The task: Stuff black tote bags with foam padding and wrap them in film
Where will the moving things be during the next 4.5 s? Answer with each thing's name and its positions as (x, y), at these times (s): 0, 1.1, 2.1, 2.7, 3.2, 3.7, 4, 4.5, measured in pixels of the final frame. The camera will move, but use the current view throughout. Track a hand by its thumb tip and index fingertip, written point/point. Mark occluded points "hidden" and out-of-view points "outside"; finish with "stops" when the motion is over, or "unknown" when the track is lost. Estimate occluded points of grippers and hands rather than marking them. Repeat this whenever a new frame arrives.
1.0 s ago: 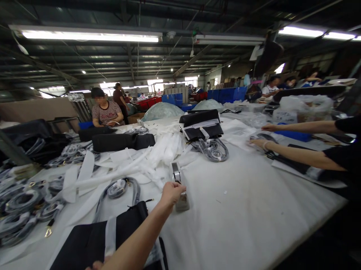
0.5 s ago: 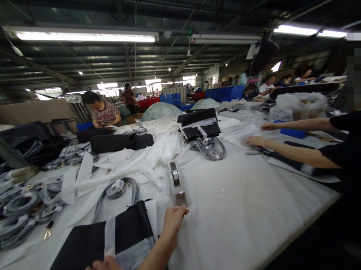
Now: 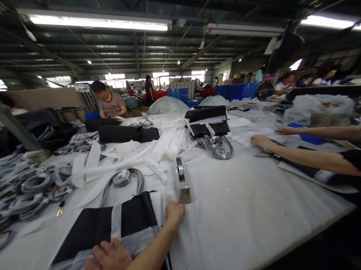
left hand: (188, 199)/(186, 208) (55, 258)/(53, 268) outside/(53, 264) (52, 265)/(70, 241) (60, 252)/(76, 234) (52, 255)/(74, 242) (61, 257)/(79, 245) (66, 259)/(78, 249)
right hand: outside/(85, 263) outside/(76, 258) outside/(76, 258) outside/(76, 258) outside/(82, 257) (80, 242)/(79, 246) (90, 234)/(89, 242) (169, 229)/(174, 240)

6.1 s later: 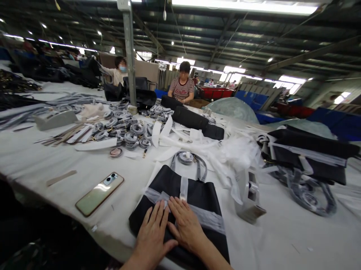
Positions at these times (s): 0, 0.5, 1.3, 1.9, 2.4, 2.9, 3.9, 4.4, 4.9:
black tote bag with film-wrapped straps: (180, 212) (180, 212) (180, 212) (177, 224) (137, 232) (138, 227) (140, 213) stops
left hand: (173, 236)/(170, 207) (168, 231)/(169, 207) (172, 255)/(166, 205) (150, 243)/(163, 205) (146, 215)/(155, 200) (152, 211)/(158, 194) (155, 226)/(156, 205) unknown
right hand: (172, 223)/(168, 202) (170, 227)/(168, 204) (188, 205)/(189, 190) (219, 222)/(221, 224) unknown

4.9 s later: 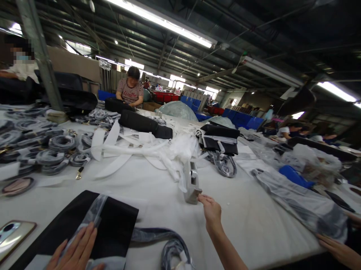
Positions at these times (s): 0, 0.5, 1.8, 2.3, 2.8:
right hand: (200, 193)/(197, 198) (198, 206)/(199, 215) (89, 206)/(93, 201) (89, 206)/(97, 200) (92, 197)/(100, 187)

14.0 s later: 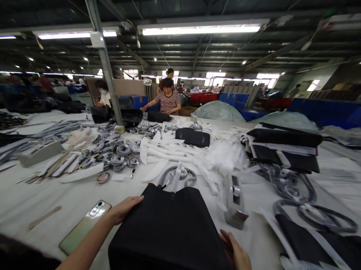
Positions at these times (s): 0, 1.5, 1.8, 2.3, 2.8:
left hand: (144, 197)/(149, 201) (116, 244)/(111, 219) (126, 247)/(114, 212) (118, 267)/(128, 216) (135, 226)/(134, 223)
right hand: (226, 229)/(218, 229) (248, 269)/(231, 247) outside/(221, 235) outside/(205, 244) (202, 236)/(206, 236)

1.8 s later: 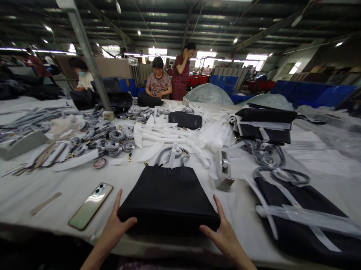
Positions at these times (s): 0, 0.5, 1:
left hand: (136, 214)/(119, 190) (131, 229)/(134, 191) (141, 199)/(139, 197)
right hand: (202, 223)/(215, 196) (209, 229)/(202, 203) (199, 199)/(202, 199)

